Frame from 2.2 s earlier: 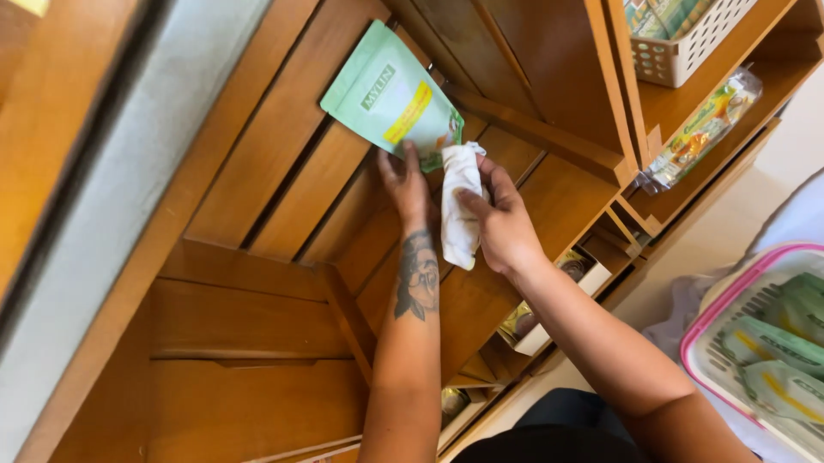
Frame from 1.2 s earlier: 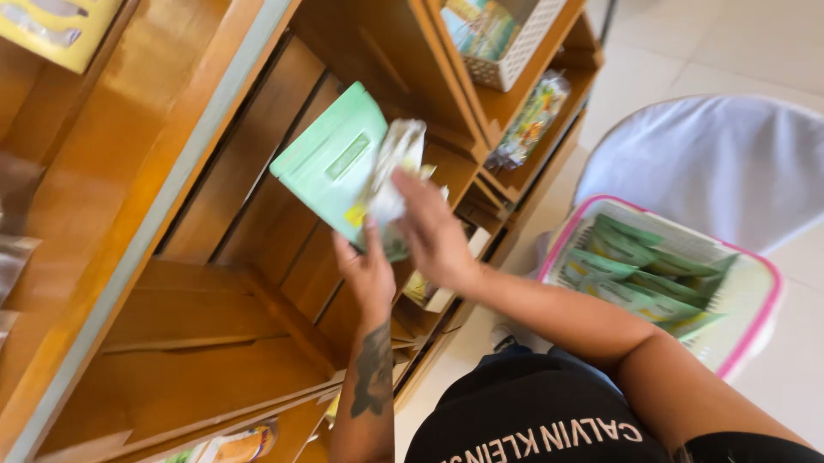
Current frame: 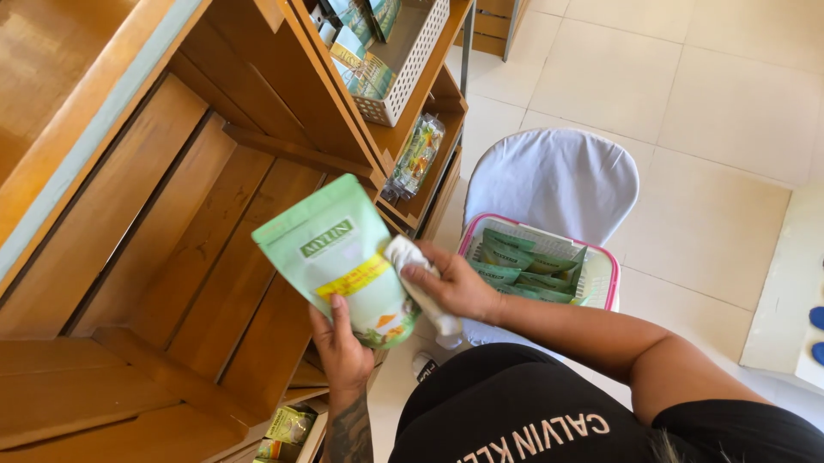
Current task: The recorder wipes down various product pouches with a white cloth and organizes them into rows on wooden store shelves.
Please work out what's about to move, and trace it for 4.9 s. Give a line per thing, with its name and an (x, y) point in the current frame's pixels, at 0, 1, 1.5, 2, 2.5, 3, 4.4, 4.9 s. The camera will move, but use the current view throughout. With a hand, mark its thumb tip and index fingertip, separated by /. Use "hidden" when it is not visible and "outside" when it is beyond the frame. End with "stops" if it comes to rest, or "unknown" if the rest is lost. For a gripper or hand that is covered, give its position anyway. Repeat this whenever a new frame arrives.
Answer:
mint green Mylin pouch: (340, 264) (372, 288) (353, 283) (369, 269) (366, 282) (384, 297) (361, 270) (403, 324)
white cloth: (420, 280) (391, 273) (399, 277) (423, 252) (424, 265) (449, 223) (401, 301) (476, 324)
left hand: (335, 302)/(334, 280) (370, 337)/(404, 281) (325, 337)/(366, 279) (334, 299)/(355, 272) (348, 293)/(342, 276) (364, 304)/(364, 293) (327, 289)/(327, 279) (342, 302)/(355, 292)
right hand: (409, 275)/(400, 258) (396, 275)/(380, 251) (397, 285)/(387, 256) (402, 243)/(400, 225) (402, 262)/(399, 241) (452, 227)/(444, 195) (421, 317)/(399, 313) (419, 291)/(407, 296)

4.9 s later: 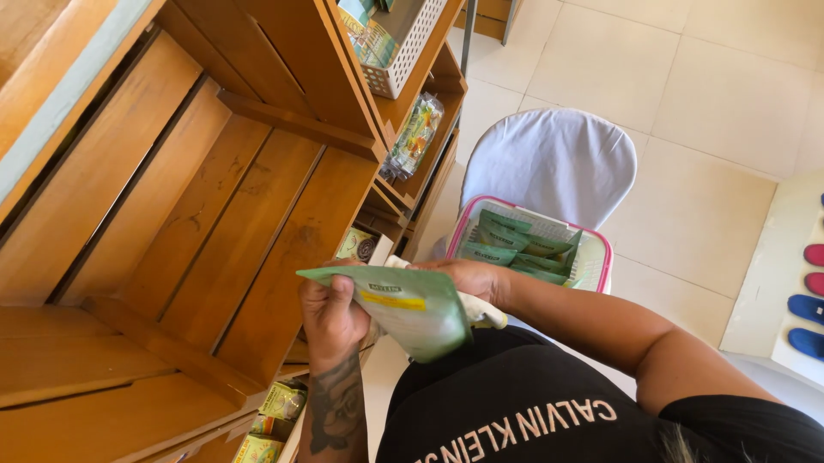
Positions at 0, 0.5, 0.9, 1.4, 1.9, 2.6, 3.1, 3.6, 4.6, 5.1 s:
mint green Mylin pouch: (402, 306) (397, 291) (392, 214) (351, 216) (320, 228) (283, 242) (301, 228) (302, 225) (295, 242) (322, 232)
white cloth: (474, 309) (449, 298) (453, 251) (447, 231) (381, 250) (379, 282) (377, 289) (385, 299) (405, 299) (371, 285)
left hand: (340, 281)/(354, 272) (328, 246)/(345, 218) (388, 309)/(376, 226) (392, 267)/(374, 243) (352, 272)/(343, 253) (310, 286)/(324, 265) (322, 278)/(336, 260) (320, 275)/(339, 253) (326, 283)/(330, 267) (306, 305)/(341, 255)
right hand: (417, 274)/(404, 279) (415, 285)/(403, 276) (426, 232)/(423, 223) (432, 213)/(431, 210) (391, 273)/(367, 247) (389, 312)/(368, 283) (388, 312)/(363, 295) (399, 313)/(376, 307) (410, 311)/(390, 289) (391, 304)/(367, 294)

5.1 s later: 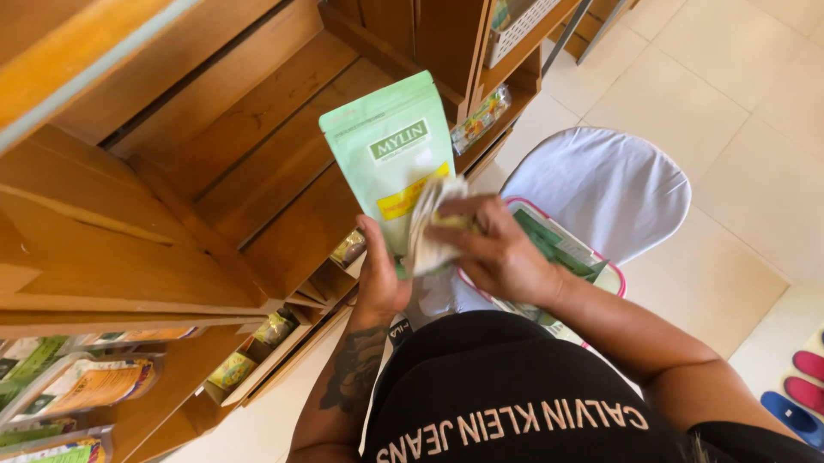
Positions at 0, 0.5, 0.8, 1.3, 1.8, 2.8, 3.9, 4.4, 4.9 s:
mint green Mylin pouch: (397, 161) (412, 152) (377, 173) (429, 214) (409, 196) (330, 135) (311, 85) (303, 62) (284, 18)
white cloth: (435, 225) (383, 207) (438, 270) (442, 124) (498, 222) (403, 190) (387, 165) (379, 141) (361, 111)
left hand: (357, 223)/(400, 192) (338, 226)/(409, 207) (398, 237)/(395, 217) (440, 268)/(439, 239) (425, 265)/(413, 224) (362, 195)/(326, 176) (327, 158)/(297, 145) (339, 152)/(303, 135) (318, 103)/(275, 90)
right hand: (447, 251)/(429, 233) (395, 235)/(383, 220) (464, 288)/(441, 283) (466, 181)/(444, 145) (472, 217)/(459, 186) (380, 177)/(391, 148) (357, 144)/(365, 98) (352, 125)/(355, 69) (328, 88)/(336, 44)

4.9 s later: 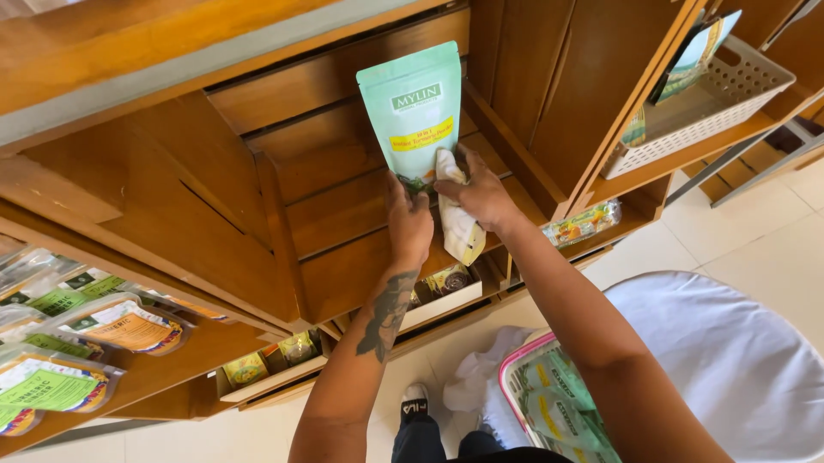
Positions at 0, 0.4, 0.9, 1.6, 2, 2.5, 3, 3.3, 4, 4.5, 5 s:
mint green Mylin pouch: (415, 116) (416, 110) (413, 143) stops
white cloth: (457, 212) (456, 204) (464, 240) (576, 417) (572, 393) (564, 387) (606, 401) (675, 428) (684, 405) (660, 414) (535, 326)
mint green Mylin pouch: hidden hidden hidden hidden hidden (599, 444) (605, 384) (607, 404) (619, 360) (569, 329) (459, 267)
left hand: (418, 193)/(385, 170) (427, 188)/(391, 170) (451, 221)/(423, 192) (557, 416)/(572, 391) (554, 404)/(563, 386) (535, 405)/(538, 387) (551, 399)/(551, 353) (591, 426)/(604, 371) (613, 447)/(612, 418) (566, 404)/(561, 376) (472, 329)/(451, 293)
right hand: (432, 187)/(454, 146) (433, 181)/(455, 147) (446, 215)/(454, 196) (576, 409)/(583, 395) (575, 413)/(579, 393) (568, 406)/(569, 405) (611, 421)/(616, 414) (685, 455)/(685, 445) (663, 432)/(687, 397) (650, 399)/(654, 351) (514, 310)/(526, 270)

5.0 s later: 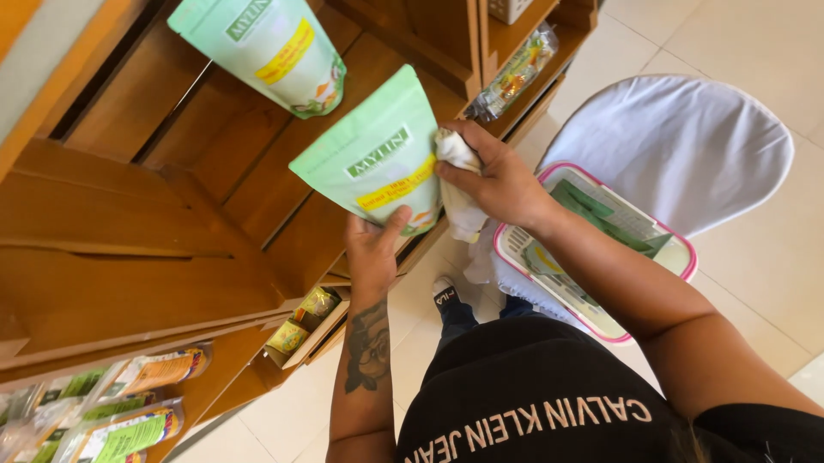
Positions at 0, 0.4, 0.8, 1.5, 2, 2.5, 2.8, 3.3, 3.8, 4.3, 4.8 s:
white cloth: (460, 183) (396, 206) (368, 183) (347, 193) (339, 182) (334, 179) (331, 178) (313, 169) (318, 159) (333, 174) (500, 193)
mint green Mylin pouch: (380, 161) (310, 163) (288, 157) (255, 144) (252, 135) (252, 127) (251, 121) (232, 102) (223, 94) (231, 113) (231, 113)
left hand: (414, 213)/(385, 189) (353, 199)/(302, 186) (324, 208)/(292, 202) (295, 195)/(256, 188) (283, 187)/(248, 182) (286, 186)/(251, 182) (287, 185)/(253, 179) (278, 166)/(234, 162) (278, 158)/(232, 163) (307, 171)/(259, 168) (489, 184)/(490, 165)
right hand: (436, 176)/(431, 133) (371, 198)/(366, 154) (349, 182)/(349, 142) (312, 175)/(313, 133) (304, 164)/(303, 125) (302, 163)/(299, 119) (302, 162)/(298, 119) (284, 152)/(278, 102) (289, 144)/(273, 95) (308, 162)/(313, 127) (496, 220)/(494, 190)

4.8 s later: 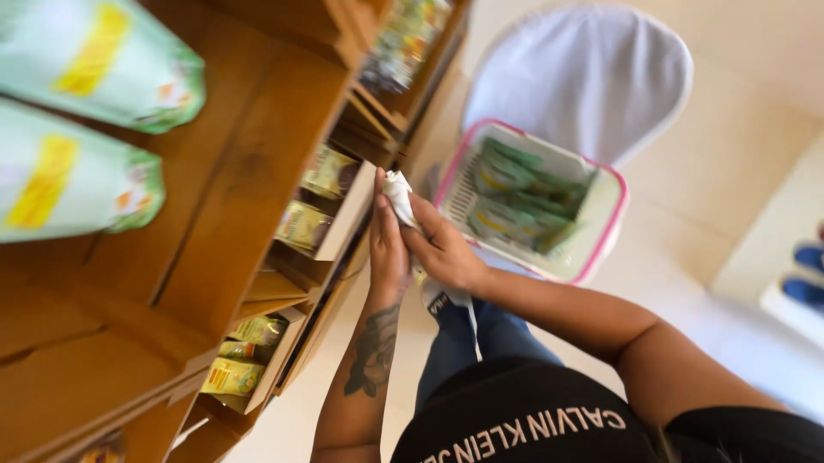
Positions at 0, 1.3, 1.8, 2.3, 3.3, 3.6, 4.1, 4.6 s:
white cloth: (400, 203) (519, 205) (539, 211) (537, 96) (344, 176) (318, 168) (282, 142) (275, 130)
mint green Mylin pouch: hidden (529, 186) (517, 211) (478, 176) (215, 142) (191, 137) (143, 96) (132, 73)
left hand: (382, 200)/(382, 172) (510, 203)/(514, 201) (505, 245)/(504, 198) (486, 234)/(479, 196) (301, 187)/(249, 171) (292, 184)/(239, 170) (242, 163)/(204, 158) (226, 146)/(186, 140)
right hand: (405, 235)/(393, 201) (534, 219)/(529, 204) (558, 219)/(546, 202) (546, 149)/(546, 89) (318, 166)/(290, 111) (286, 154)/(262, 102) (249, 127)/(234, 79) (234, 107)/(224, 58)

